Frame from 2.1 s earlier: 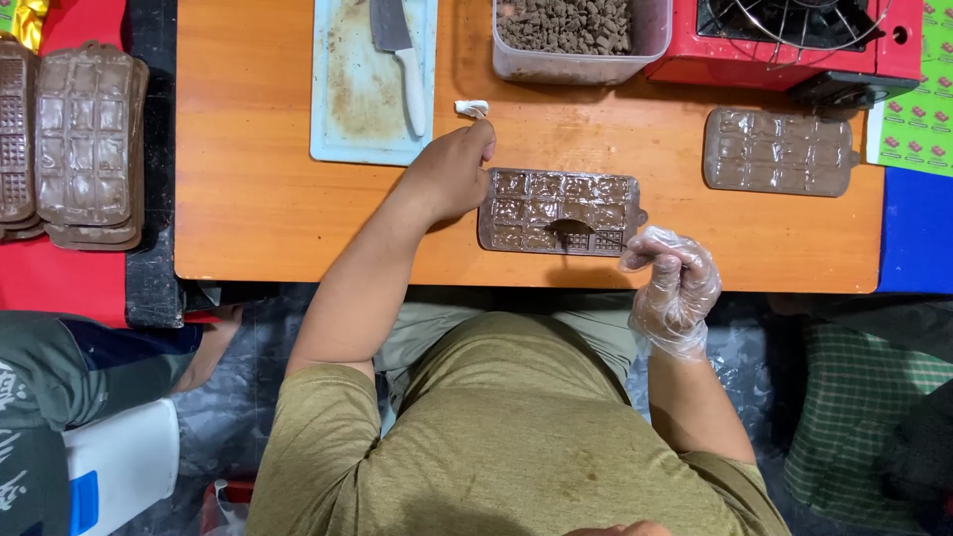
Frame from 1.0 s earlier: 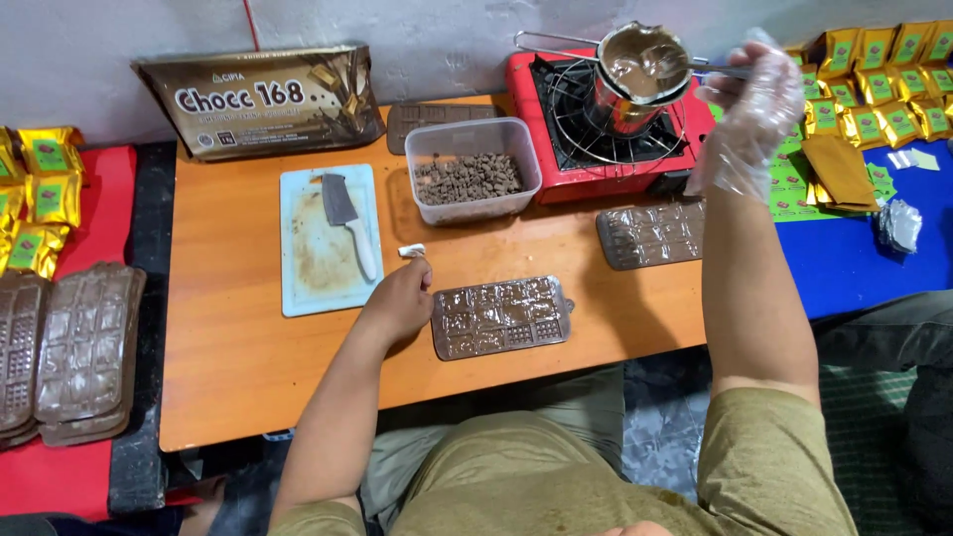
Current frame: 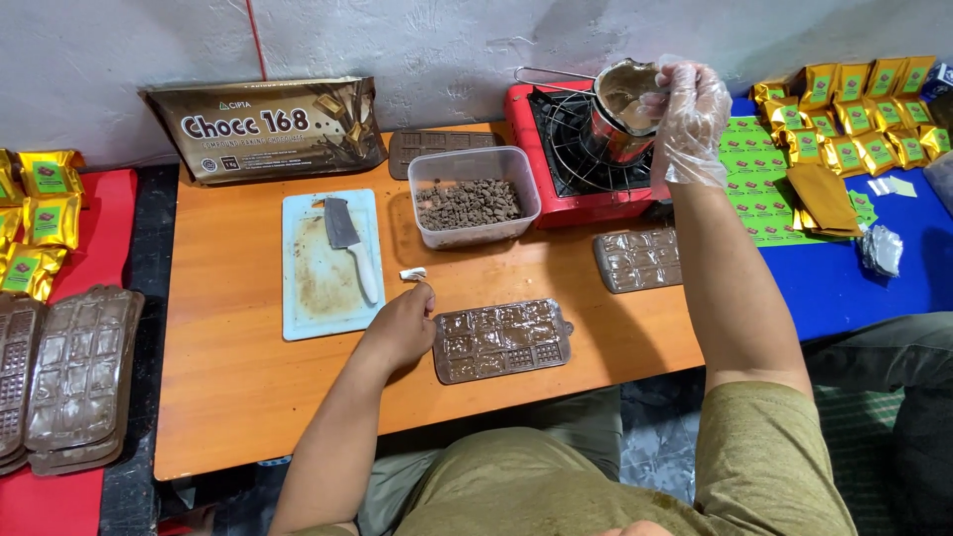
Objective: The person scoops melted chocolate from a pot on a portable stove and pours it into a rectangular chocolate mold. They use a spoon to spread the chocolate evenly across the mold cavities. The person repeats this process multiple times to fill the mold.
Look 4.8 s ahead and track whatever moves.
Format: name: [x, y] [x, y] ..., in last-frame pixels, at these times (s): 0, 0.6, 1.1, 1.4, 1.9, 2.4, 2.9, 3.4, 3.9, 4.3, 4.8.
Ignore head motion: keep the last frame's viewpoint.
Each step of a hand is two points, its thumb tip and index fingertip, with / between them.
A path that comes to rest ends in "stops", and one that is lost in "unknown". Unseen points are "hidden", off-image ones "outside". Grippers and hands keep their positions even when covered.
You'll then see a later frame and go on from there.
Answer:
metal spoon: [652, 101] [667, 109] [680, 103] [693, 98] [703, 89] [710, 81] [709, 74] [659, 101] [648, 102] [670, 94] [694, 91]
right hand: [678, 67]/[662, 69] [694, 102]/[704, 115] [733, 100]/[733, 110] [744, 93]/[741, 102] [763, 99]/[746, 86] [767, 99]/[751, 76] [759, 93]/[741, 78] [699, 80]/[683, 70] [681, 82]/[657, 78] [714, 78]/[723, 84] [747, 83]/[744, 89]

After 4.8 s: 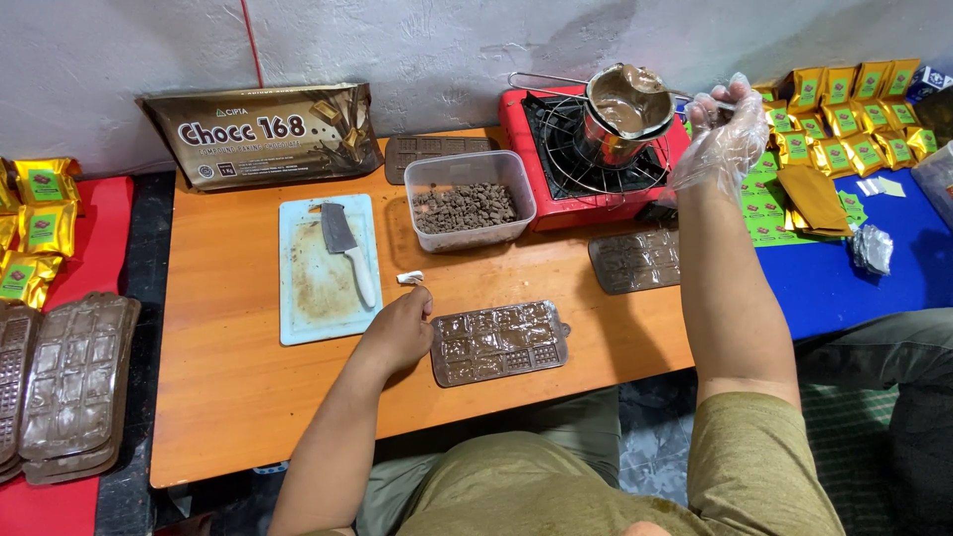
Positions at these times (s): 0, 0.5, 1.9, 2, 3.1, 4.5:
metal spoon: [685, 95] [687, 100] [649, 179] [626, 209] [550, 353] [556, 349]
right hand: [737, 87]/[734, 93] [743, 98]/[741, 98] [726, 187]/[705, 174] [698, 213]/[683, 198] [615, 352]/[592, 342] [613, 359]/[594, 349]

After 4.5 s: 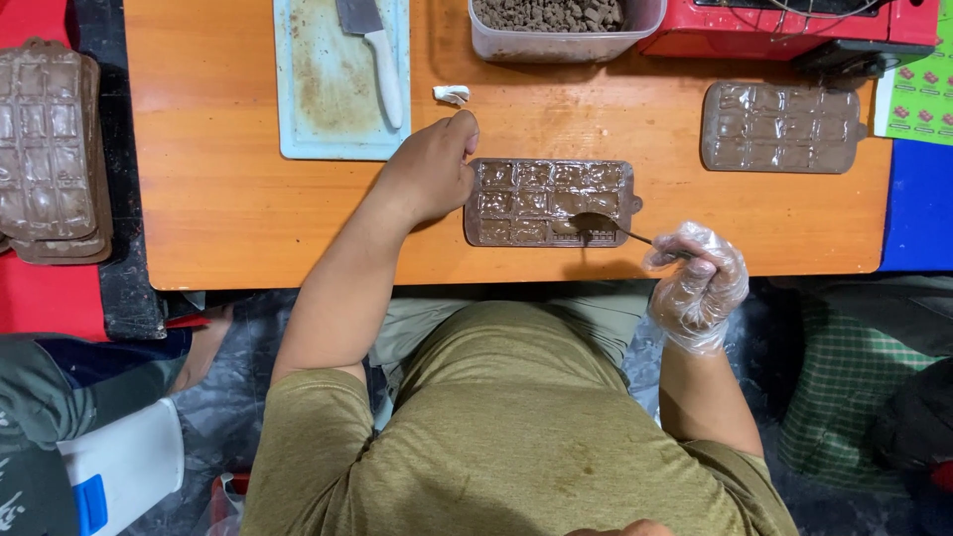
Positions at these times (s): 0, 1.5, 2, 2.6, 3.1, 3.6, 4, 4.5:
metal spoon: [628, 234] [621, 240] [617, 239] [611, 240] [608, 239] [608, 240] [628, 229] [619, 236]
right hand: [705, 268]/[677, 245] [710, 273]/[679, 260] [707, 267]/[677, 257] [701, 265]/[669, 254] [700, 264]/[667, 254] [703, 263]/[670, 255] [729, 266]/[695, 254] [678, 251]/[675, 251]

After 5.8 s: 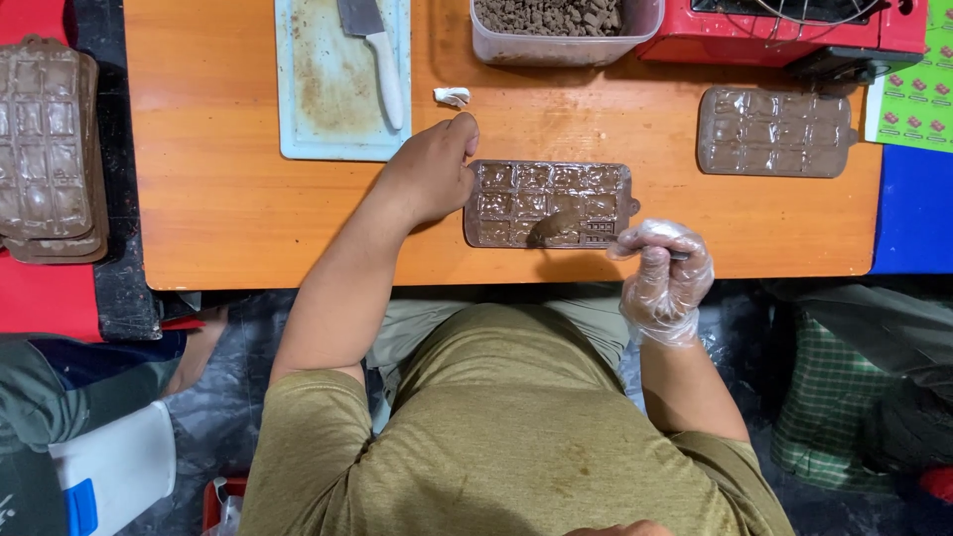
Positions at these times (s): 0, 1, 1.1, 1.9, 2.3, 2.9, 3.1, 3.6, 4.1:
metal spoon: [599, 234] [611, 242] [622, 243] [624, 236] [624, 234] [629, 233] [636, 234] [643, 234] [647, 241]
right hand: [657, 249]/[648, 245] [675, 255]/[673, 250] [692, 259]/[687, 254] [695, 236]/[691, 227] [700, 232]/[700, 220] [712, 233]/[711, 221] [716, 235]/[717, 222] [725, 237]/[725, 224] [731, 242]/[730, 230]

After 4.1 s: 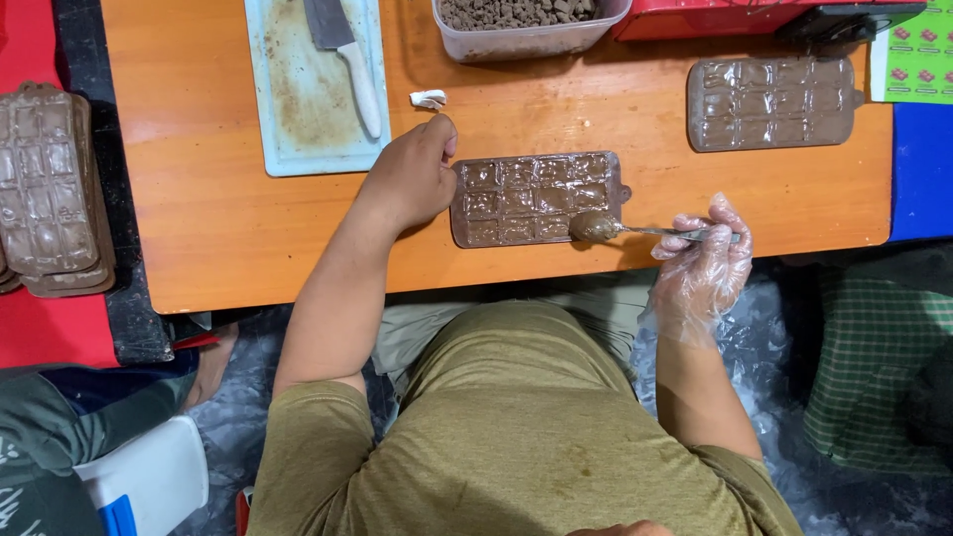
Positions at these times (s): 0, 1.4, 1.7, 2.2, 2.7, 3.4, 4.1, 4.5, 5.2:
metal spoon: [639, 229] [630, 233] [632, 232] [637, 238] [639, 232] [634, 220] [622, 217] [610, 217] [581, 216]
right hand: [726, 224]/[724, 212] [728, 234]/[719, 228] [727, 229]/[715, 227] [732, 241]/[723, 233] [739, 234]/[731, 228] [728, 222]/[721, 212] [715, 215]/[707, 209] [698, 215]/[690, 209] [665, 209]/[656, 205]

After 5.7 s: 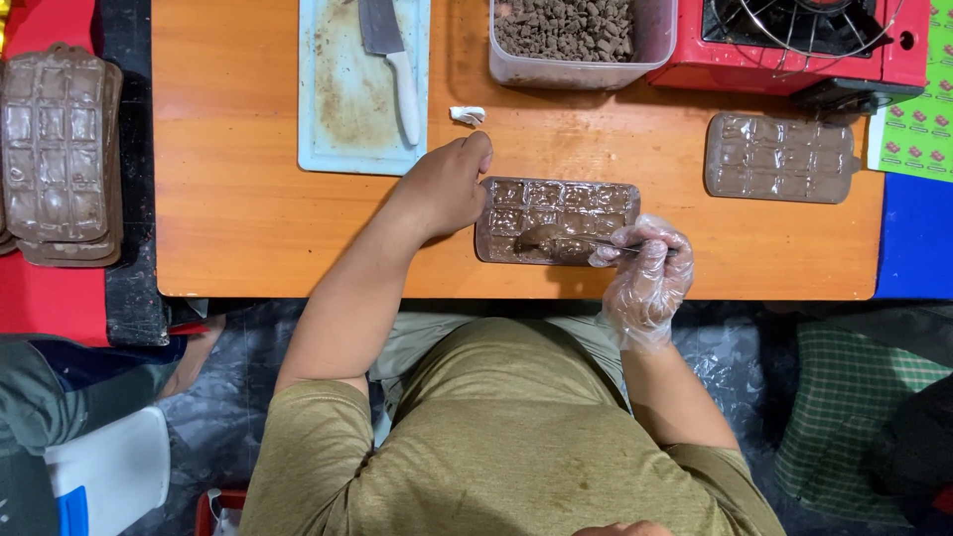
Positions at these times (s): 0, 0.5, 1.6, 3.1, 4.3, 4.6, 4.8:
metal spoon: [587, 240] [556, 239] [542, 237] [520, 250] [547, 238] [565, 238] [562, 242]
right hand: [666, 241]/[660, 237] [631, 238]/[624, 237] [616, 246]/[608, 244] [538, 292]/[534, 279] [585, 285]/[579, 263] [601, 281]/[595, 261] [600, 283]/[596, 263]

